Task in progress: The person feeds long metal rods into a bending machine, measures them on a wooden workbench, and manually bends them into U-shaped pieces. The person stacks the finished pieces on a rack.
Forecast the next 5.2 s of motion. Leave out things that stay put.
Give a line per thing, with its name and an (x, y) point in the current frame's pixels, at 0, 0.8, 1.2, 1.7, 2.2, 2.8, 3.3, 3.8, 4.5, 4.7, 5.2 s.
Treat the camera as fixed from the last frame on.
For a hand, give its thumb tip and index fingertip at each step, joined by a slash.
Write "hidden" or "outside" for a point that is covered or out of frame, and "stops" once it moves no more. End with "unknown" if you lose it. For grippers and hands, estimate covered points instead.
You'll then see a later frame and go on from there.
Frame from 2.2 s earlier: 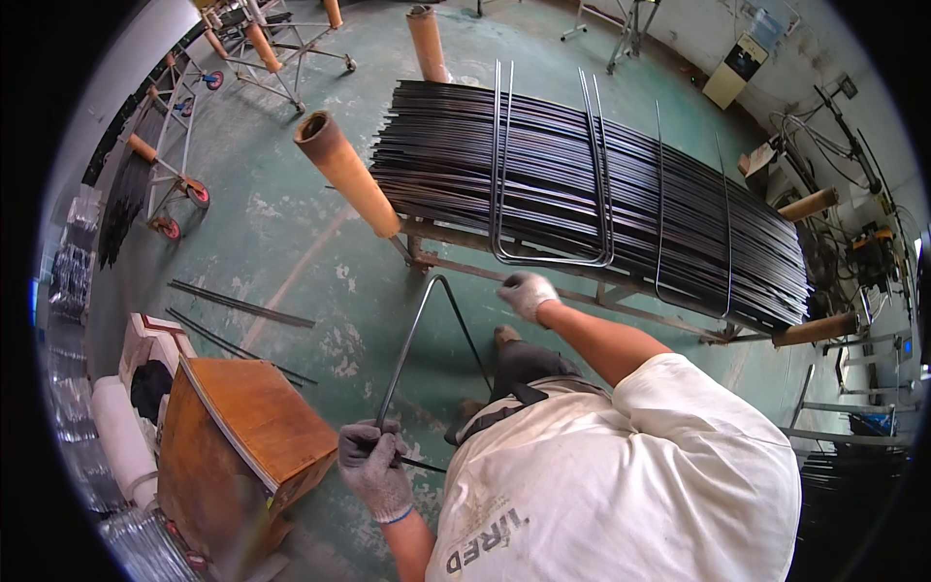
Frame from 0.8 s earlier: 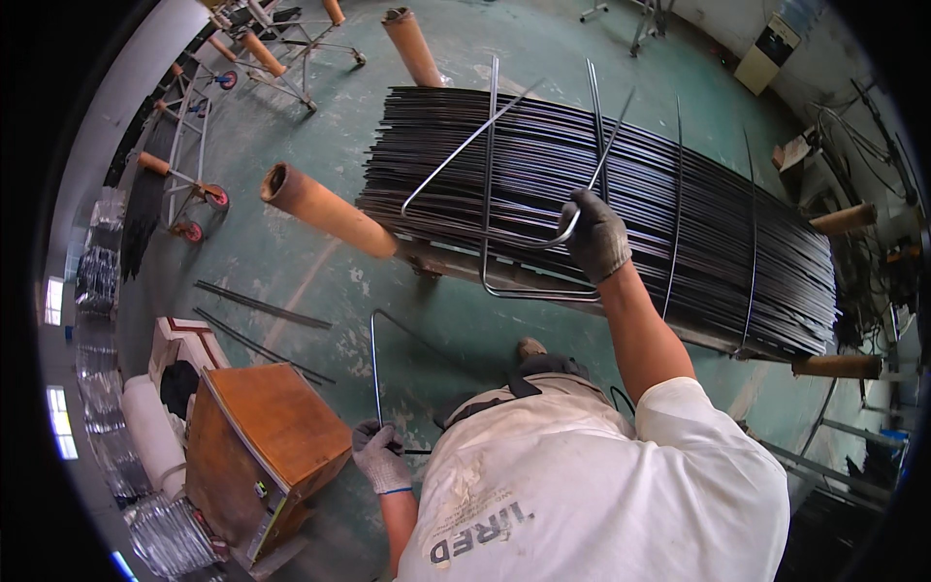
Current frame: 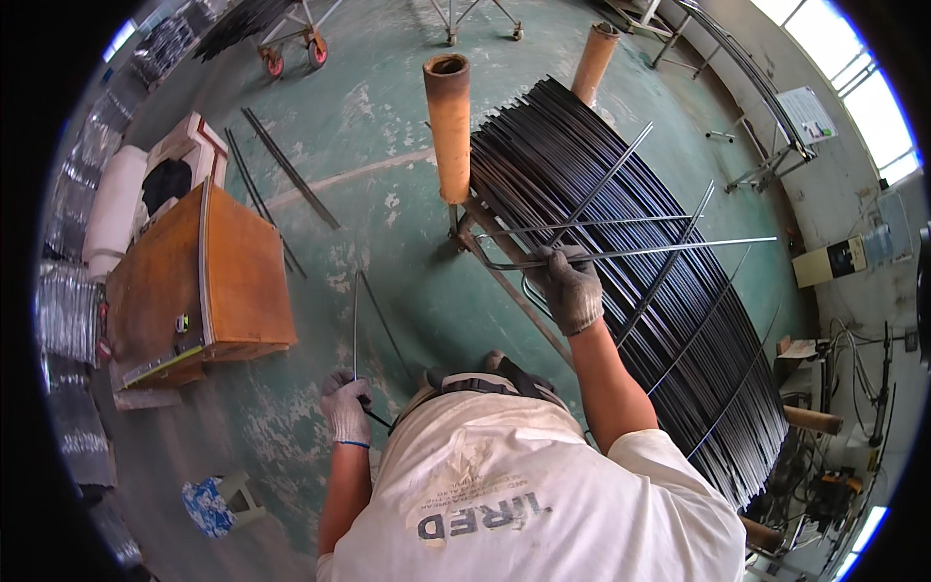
U-shaped metal rod: (356, 327) (380, 327) (380, 323) (384, 318) (386, 313) (392, 282) (418, 226) (436, 227) (535, 227) (563, 260) (562, 258)
U-shaped metal rod: (512, 265) (508, 261) (507, 258) (514, 263) (550, 300) (567, 326) (606, 347) stops
left hand: (361, 382)/(351, 375) (377, 382)/(369, 375) (377, 378)/(369, 371) (377, 376)/(369, 368) (376, 369)/(367, 361) (379, 342)/(370, 333) (385, 332)/(372, 298) (387, 365)/(382, 308) (411, 358)/(420, 334) (432, 375)/(445, 356) (422, 392)/(429, 373)
right hand: (558, 253)/(555, 253) (554, 249)/(556, 247) (553, 244)/(554, 243) (554, 252)/(553, 252) (586, 323)/(588, 323) (639, 346)/(642, 343) (477, 236)/(495, 203) (465, 150)/(486, 133) (525, 90)/(505, 98) (529, 93)/(506, 99) (520, 93)/(498, 101)

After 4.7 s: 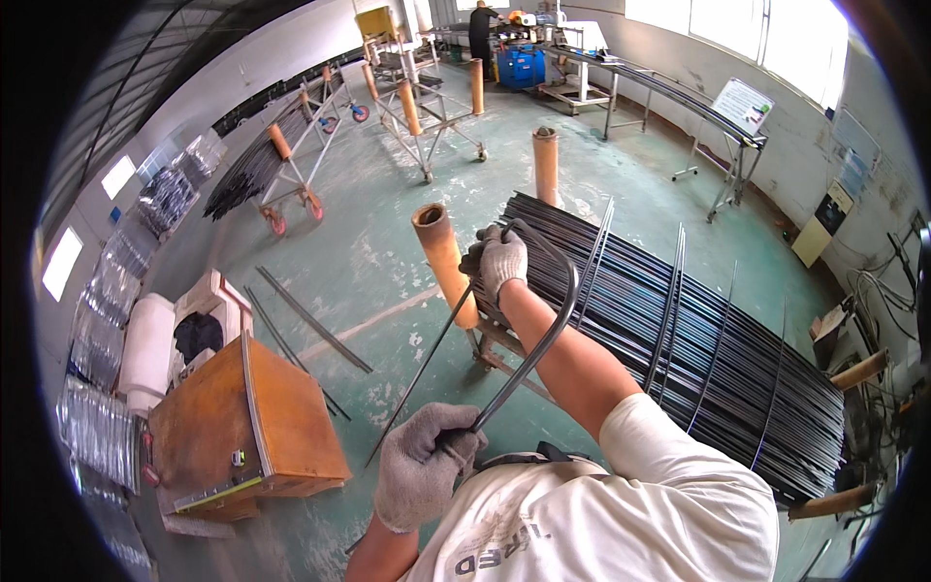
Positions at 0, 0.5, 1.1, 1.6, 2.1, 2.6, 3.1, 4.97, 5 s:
U-shaped metal rod: (547, 340) (545, 340) (533, 345) (487, 335) (521, 326) (577, 347) (573, 345) (539, 339) (539, 339)
left hand: (466, 438)/(472, 421) (461, 450)/(463, 433) (464, 455)/(462, 440) (449, 451)/(434, 442) (476, 453)/(469, 441) (517, 453)/(512, 442) (520, 451)/(514, 444) (511, 457)/(510, 451) (510, 457)/(509, 451)
right hand: (492, 224)/(477, 234) (485, 227)/(472, 237) (492, 225)/(474, 237) (492, 228)/(480, 238) (515, 219)/(491, 232) (508, 212)/(483, 230) (503, 211)/(479, 227) (505, 227)/(489, 232) (505, 227)/(489, 232)

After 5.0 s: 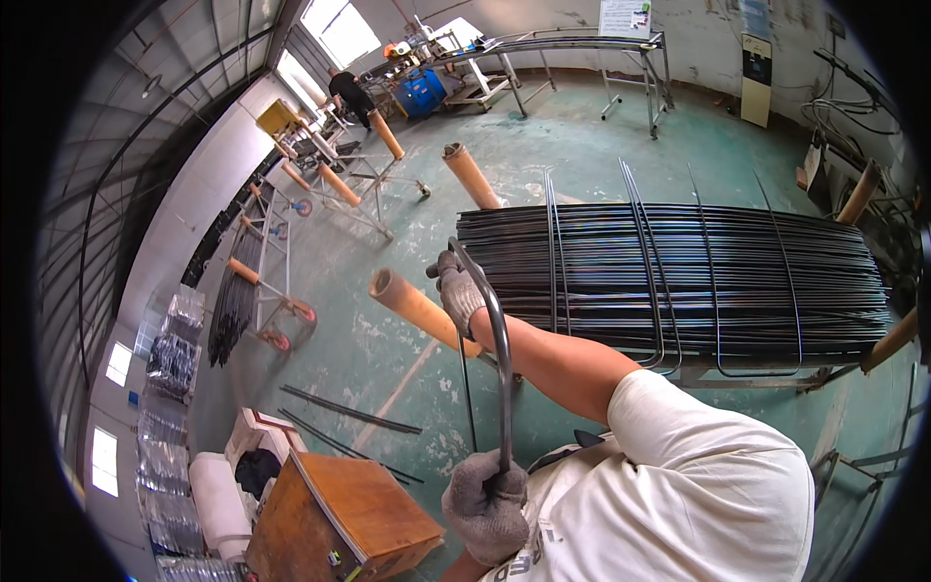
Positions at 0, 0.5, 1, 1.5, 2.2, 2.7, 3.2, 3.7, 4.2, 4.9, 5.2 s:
U-shaped metal rod: (503, 349) (505, 348) (491, 342) (505, 343) (478, 341) (525, 346) (508, 347) (488, 385) (486, 440) (451, 411) (440, 462)
left hand: (509, 469)/(505, 464) (509, 467)/(505, 464) (504, 461)/(495, 453) (503, 463)/(498, 456) (490, 454)/(482, 452) (512, 463)/(500, 453) (490, 465)/(480, 454) (461, 490)/(459, 481) (402, 496)/(401, 500) (434, 482)/(432, 482) (429, 500)/(432, 501)
right hand: (439, 262)/(429, 273) (439, 260)/(429, 271) (448, 250)/(436, 268) (440, 259)/(430, 268) (455, 248)/(443, 264) (453, 255)/(443, 273) (457, 254)/(449, 269) (471, 298)/(460, 303) (473, 346)/(458, 341) (432, 387)/(437, 387) (412, 414)/(420, 422)

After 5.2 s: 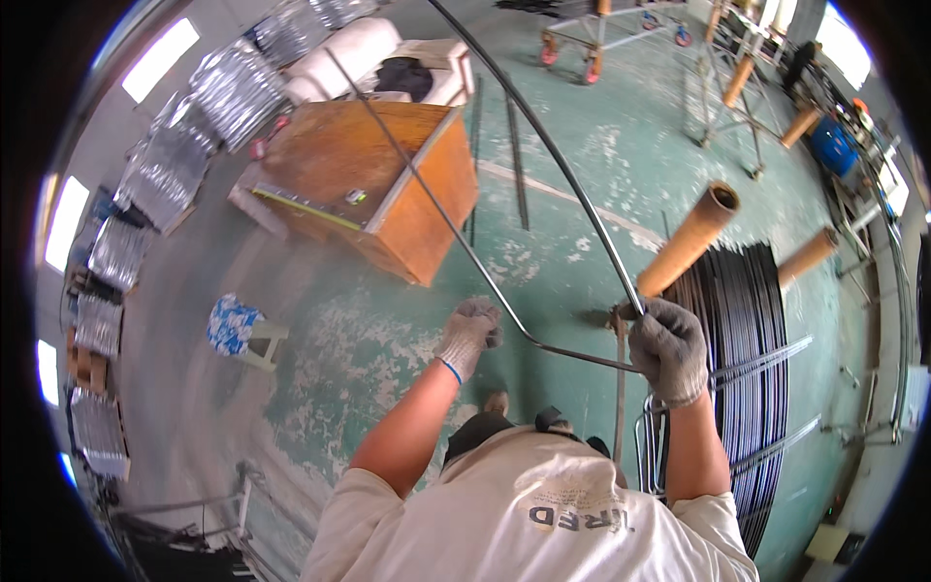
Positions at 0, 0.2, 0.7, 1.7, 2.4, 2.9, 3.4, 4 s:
U-shaped metal rod: (585, 358) (522, 330) (392, 302) (260, 302) (232, 224) (223, 187) (230, 174) (251, 182)
left hand: (496, 310)/(493, 311) (448, 301)/(445, 302) (338, 312)/(341, 313) (245, 361)/(243, 361) (208, 262)/(206, 260) (201, 215)/(199, 215) (208, 194)/(208, 195) (230, 201)/(230, 203)
right hand: (642, 315)/(626, 318) (584, 294)/(565, 299) (427, 195)/(432, 207) (250, 222)/(259, 232) (251, 176)/(249, 175) (241, 150)/(238, 148) (245, 144)/(244, 142) (263, 154)/(264, 153)

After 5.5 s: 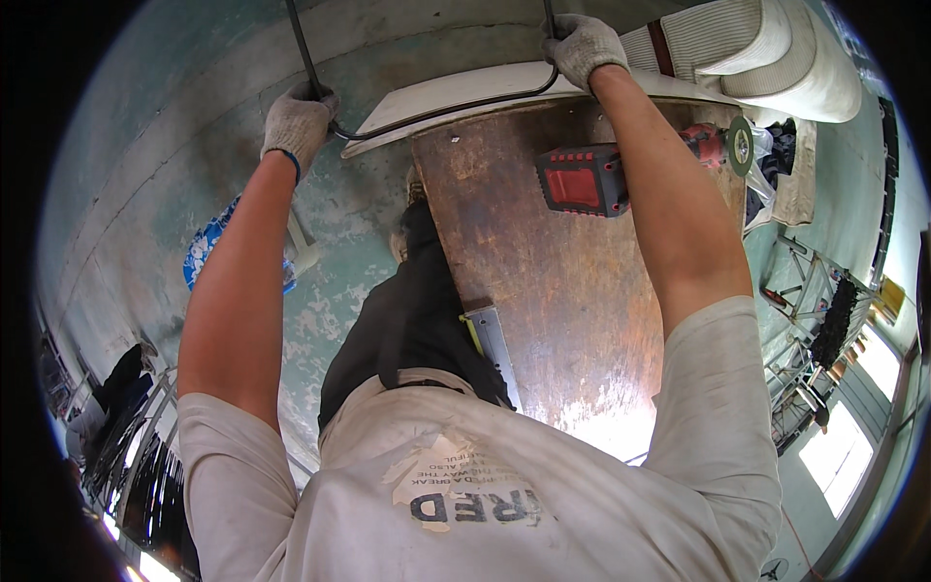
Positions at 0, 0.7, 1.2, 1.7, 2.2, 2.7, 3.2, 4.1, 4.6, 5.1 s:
U-shaped metal rod: (448, 109) (451, 110) (445, 112) (505, 367) (471, 527) (465, 558) (479, 558) (490, 549) (503, 542) (512, 533)
left hand: (335, 95)/(333, 93) (334, 97)/(333, 99) (309, 95)/(312, 86) (389, 196)/(388, 192) (538, 508)/(537, 504) (555, 558)/(548, 551) (550, 558)/(544, 556) (526, 546)/(528, 545) (535, 536)/(537, 535) (541, 524)/(542, 523)
right hand: (543, 39)/(547, 26) (546, 39)/(549, 30) (578, 44)/(580, 27) (632, 416)/(645, 403) (531, 549)/(532, 535) (488, 575)/(500, 573) (471, 573)/(476, 572) (472, 560)/(471, 558) (494, 557)/(491, 554) (502, 546)/(499, 543)

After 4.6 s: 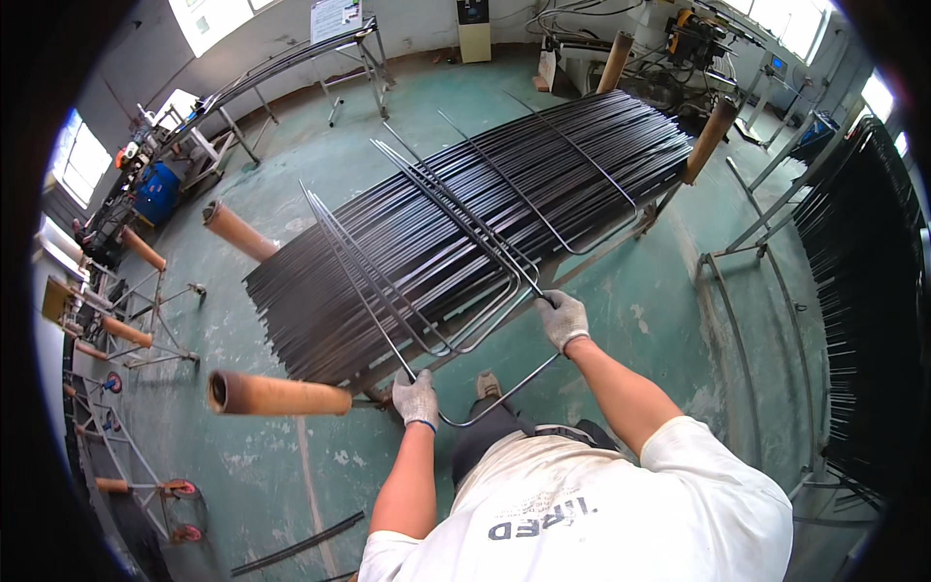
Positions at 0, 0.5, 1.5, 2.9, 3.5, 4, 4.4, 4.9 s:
U-shaped metal rod: (509, 393) (480, 350) (483, 354) (605, 265) (755, 170) (786, 153) (785, 148) (782, 128)
U-shaped metal rod: (607, 237) (607, 237) (517, 284) hidden hidden hidden hidden hidden
left hand: (426, 371)/(422, 375) (411, 340)/(409, 343) (400, 326)/(400, 340) (540, 227)/(535, 223) (739, 158)/(736, 157) (770, 156)/(778, 161) (770, 163)/(777, 172) (768, 147)/(771, 151)
right hand: (539, 299)/(542, 295) (506, 266)/(510, 267) (459, 338)/(458, 331) (674, 209)/(657, 189) (781, 145)/(789, 141) (793, 119)/(798, 120) (789, 128)/(788, 129) (782, 109)/(783, 113)

